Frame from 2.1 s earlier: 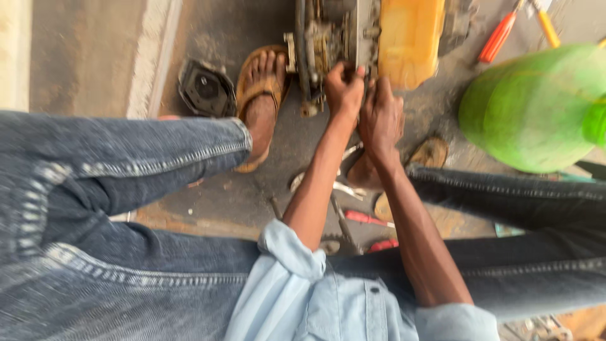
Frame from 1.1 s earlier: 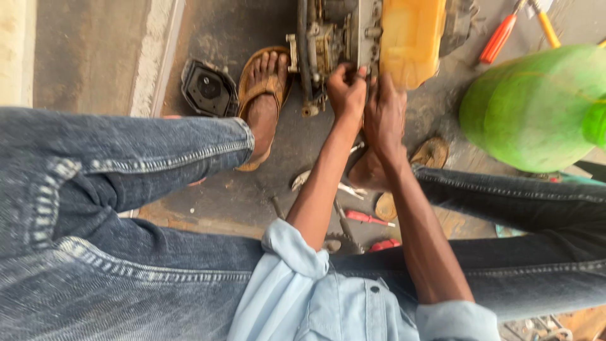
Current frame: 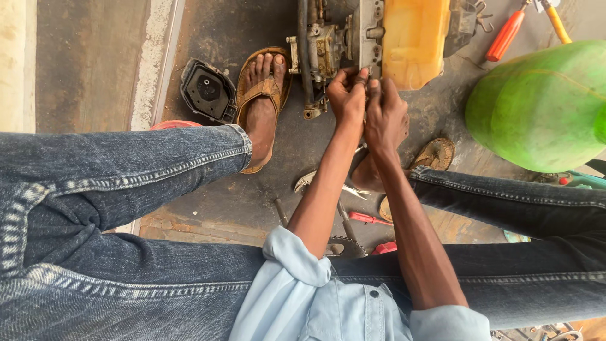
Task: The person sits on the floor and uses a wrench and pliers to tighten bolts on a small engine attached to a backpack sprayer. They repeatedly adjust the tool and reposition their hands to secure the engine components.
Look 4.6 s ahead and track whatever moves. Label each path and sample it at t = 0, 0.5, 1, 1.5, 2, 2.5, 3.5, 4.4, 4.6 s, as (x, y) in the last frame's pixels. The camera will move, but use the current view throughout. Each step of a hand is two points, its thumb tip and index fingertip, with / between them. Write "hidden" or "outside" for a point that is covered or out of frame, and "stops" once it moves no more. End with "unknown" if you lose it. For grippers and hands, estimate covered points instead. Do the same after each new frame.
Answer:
small engine with yellow fuel tank: (382, 32) (384, 34) (384, 36) (385, 37) (387, 35) (385, 39) (383, 39) (384, 42) (384, 51)
left hand: (368, 57)/(366, 58) (371, 59)/(370, 61) (373, 59)/(369, 62) (375, 60)/(371, 64) (374, 60)/(370, 66) (373, 64)/(368, 68) stops

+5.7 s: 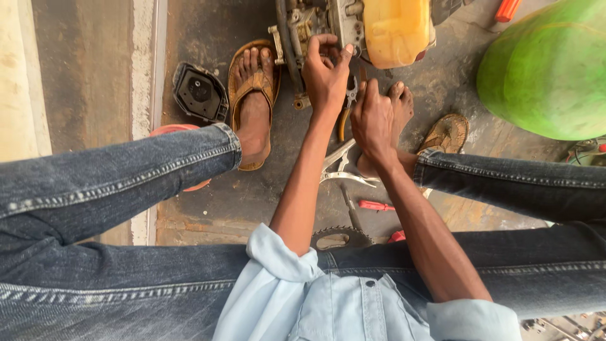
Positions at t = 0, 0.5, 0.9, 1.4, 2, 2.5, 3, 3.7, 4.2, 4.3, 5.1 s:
small engine with yellow fuel tank: (360, 19) (366, 13) stops
silver locking pliers: (336, 165) (336, 165) (336, 165) (336, 165) (336, 165) (336, 165) (330, 177) (391, 77) (410, 17) (405, 11) outside
left hand: (353, 42)/(339, 40) (353, 48)/(338, 45) (361, 57)/(355, 42) (363, 55)/(360, 48) (320, 37)/(316, 49) (289, 11)/(291, 41) (326, 5)/(315, 5) (363, 100)/(366, 74) (358, 53)/(372, 34) (359, 52)/(375, 34) (345, 50)/(387, 18)
right hand: (358, 82)/(364, 92) (335, 109)/(341, 115) (319, 121)/(325, 120) (312, 133)/(325, 140) (358, 108)/(370, 90) (347, 156)/(329, 132) (352, 159)/(340, 152) (456, 29)/outside (426, 2)/(429, 2) (414, 2)/(418, 8) outside/(467, 26)

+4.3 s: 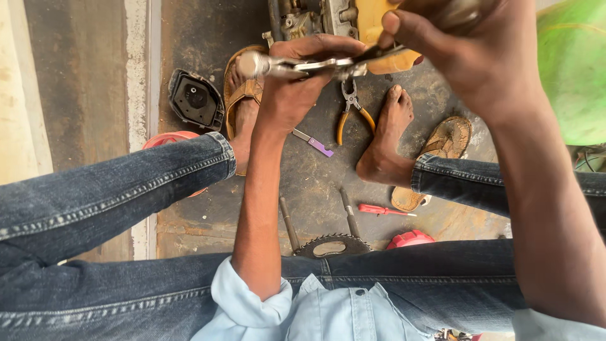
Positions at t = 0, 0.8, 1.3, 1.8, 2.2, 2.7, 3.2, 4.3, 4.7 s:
silver locking pliers: (341, 64) (341, 32) (347, 33) (348, 29) (332, 51) (338, 79) (337, 89) (344, 86) (348, 82)
left hand: (346, 62)/(361, 44) (332, 60)/(373, 27) (348, 61)/(384, 30) (332, 62)/(376, 39) (340, 53)/(346, 39) (360, 51)/(366, 40) (366, 53)/(369, 47) (387, 30)/(390, 27) (392, 44)/(392, 35)
right hand: (396, 15)/(400, 21) outside/(457, 36) outside/(450, 49) outside/(443, 77) (451, 72)/(425, 118) (422, 106)/(403, 138) (418, 114)/(402, 137) (396, 96)/(394, 118) (367, 87)/(387, 114)

